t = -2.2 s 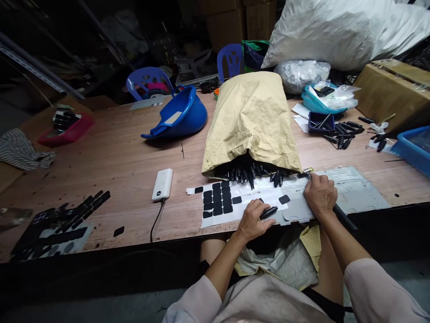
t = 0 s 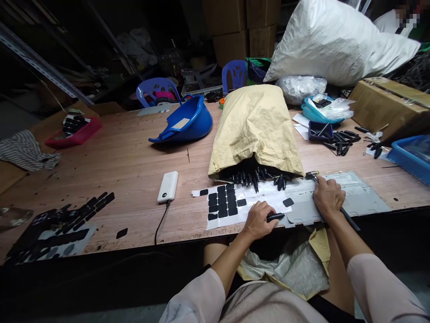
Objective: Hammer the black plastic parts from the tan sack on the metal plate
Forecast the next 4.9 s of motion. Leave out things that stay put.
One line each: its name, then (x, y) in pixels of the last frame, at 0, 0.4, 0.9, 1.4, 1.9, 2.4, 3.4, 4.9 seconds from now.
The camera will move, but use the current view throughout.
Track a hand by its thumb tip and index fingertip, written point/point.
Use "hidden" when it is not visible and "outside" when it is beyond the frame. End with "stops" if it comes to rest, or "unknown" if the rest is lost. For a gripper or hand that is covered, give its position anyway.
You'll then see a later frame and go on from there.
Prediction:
small hammer with black handle: (332, 200) (329, 200) (330, 201) (329, 201) (330, 200) (329, 201) (308, 231) (329, 202)
black plastic part: (274, 217) (277, 261) hidden hidden hidden hidden hidden hidden
black plastic part: hidden hidden (279, 183) (278, 182) (282, 207) (276, 216) (278, 215) (281, 229)
left hand: (276, 219)/(274, 215) (276, 270)/(276, 265) (295, 232)/(294, 232) (282, 184)/(279, 186) (281, 210)/(281, 208) (275, 220)/(276, 214) (278, 220)/(278, 214) (283, 234)/(282, 228)
right hand: (318, 182)/(318, 178) (315, 182)/(316, 179) (314, 184)/(316, 179) (313, 184)/(316, 179) (314, 183)/(317, 179) (314, 183)/(316, 179) (298, 220)/(292, 210) (314, 185)/(310, 178)

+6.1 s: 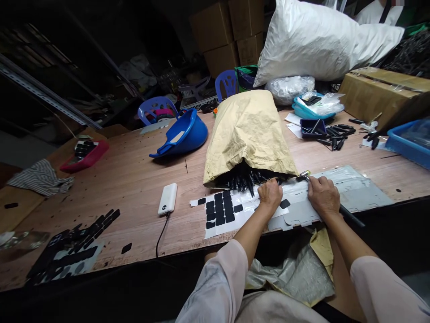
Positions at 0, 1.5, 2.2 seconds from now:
small hammer with black handle: (329, 198) (298, 237) (312, 219)
black plastic part: (277, 182) (273, 218) (276, 218)
left hand: (277, 186)/(275, 186) (278, 223)/(274, 219) (278, 223)/(274, 220)
right hand: (310, 182)/(309, 178) (287, 229)/(281, 219) (299, 208)/(295, 199)

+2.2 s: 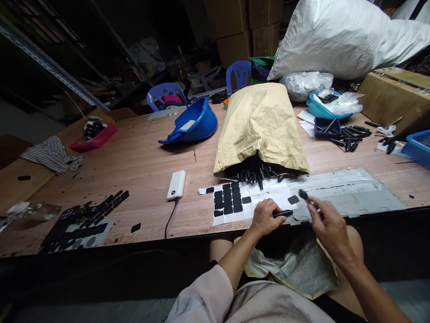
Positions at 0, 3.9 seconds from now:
small hammer with black handle: (321, 216) (335, 196)
left hand: (284, 219)/(280, 215) (359, 264)/(363, 268)
right hand: (309, 204)/(304, 196) (318, 178)/(321, 174)

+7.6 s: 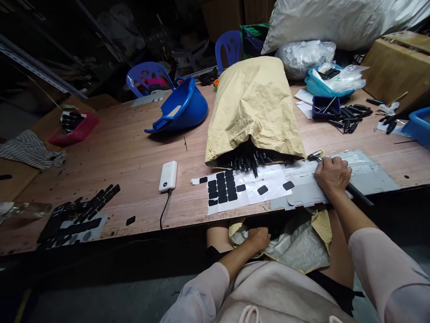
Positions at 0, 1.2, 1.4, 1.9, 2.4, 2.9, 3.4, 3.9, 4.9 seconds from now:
small hammer with black handle: (338, 178) (340, 178) (340, 179) (338, 179) (338, 178) (337, 183) (308, 212) (307, 215) (337, 184)
black plastic part: hidden hidden hidden (251, 173) (283, 192) (281, 193) (280, 195) (280, 195) (282, 199)
left hand: (270, 237)/(268, 237) (290, 242)/(292, 237) (256, 176)/(258, 177) (252, 179)/(250, 180) (280, 197)/(278, 193) (283, 197)/(281, 193) (282, 199)/(278, 197) (282, 198)/(278, 197) (285, 207)/(282, 204)
right hand: (320, 163)/(322, 161) (320, 163)/(322, 160) (320, 164)/(321, 160) (320, 163)/(322, 161) (320, 163)/(321, 161) (324, 171)/(320, 166) (296, 202)/(290, 192) (298, 203)/(291, 192) (321, 166)/(321, 161)

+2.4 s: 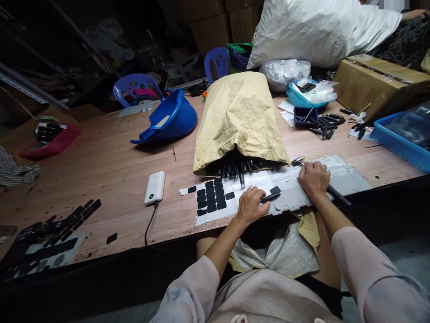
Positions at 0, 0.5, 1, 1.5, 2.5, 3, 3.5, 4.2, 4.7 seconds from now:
small hammer with black handle: (319, 181) (317, 186) (292, 215) (292, 218) (319, 187) stops
black plastic part: (242, 180) (242, 180) (242, 180) (242, 180) (242, 180) (242, 180) (241, 180) (270, 198) (267, 199)
left hand: (268, 202)/(266, 199) (271, 202)/(268, 198) (270, 204)/(266, 202) (270, 204)/(266, 202) (273, 212)/(270, 209) (259, 242)/(258, 242) (250, 183)/(246, 187) (267, 201)/(265, 201) (269, 203)/(268, 197)
right hand: (303, 168)/(304, 165) (305, 175)/(302, 170) (281, 206)/(276, 197) (283, 207)/(276, 197) (304, 170)/(304, 166) stops

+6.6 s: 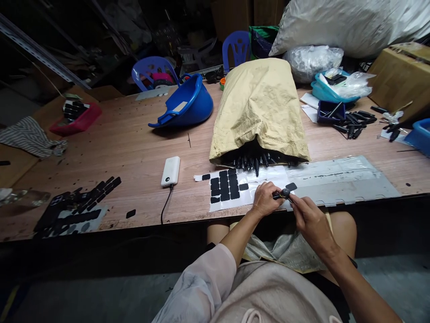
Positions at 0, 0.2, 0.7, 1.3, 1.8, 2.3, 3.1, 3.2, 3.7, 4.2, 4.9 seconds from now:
small hammer with black handle: (302, 214) (309, 212) (339, 189) (335, 187) (335, 186) (334, 187) (333, 186) (333, 186) (336, 187) (309, 210) (328, 200)
black plastic part: (279, 195) (282, 195) (282, 196) (292, 237) hidden hidden hidden hidden hidden hidden hidden
black plastic part: hidden hidden hidden hidden hidden (255, 166) (284, 191) stops
left hand: (283, 198)/(282, 194) (283, 199)/(283, 195) (282, 199)/(283, 195) (290, 238)/(292, 232) (280, 239)/(278, 236) (258, 169)/(253, 171) (284, 195)/(282, 191) stops
right hand: (295, 203)/(287, 193) (299, 202)/(292, 190) (322, 173)/(320, 165) (319, 168)/(318, 162) (318, 169)/(319, 162) (318, 169)/(318, 162) (318, 169)/(318, 163) (317, 169)/(317, 163) (321, 174)/(320, 166) (298, 200)/(292, 190) (316, 187)/(312, 178)

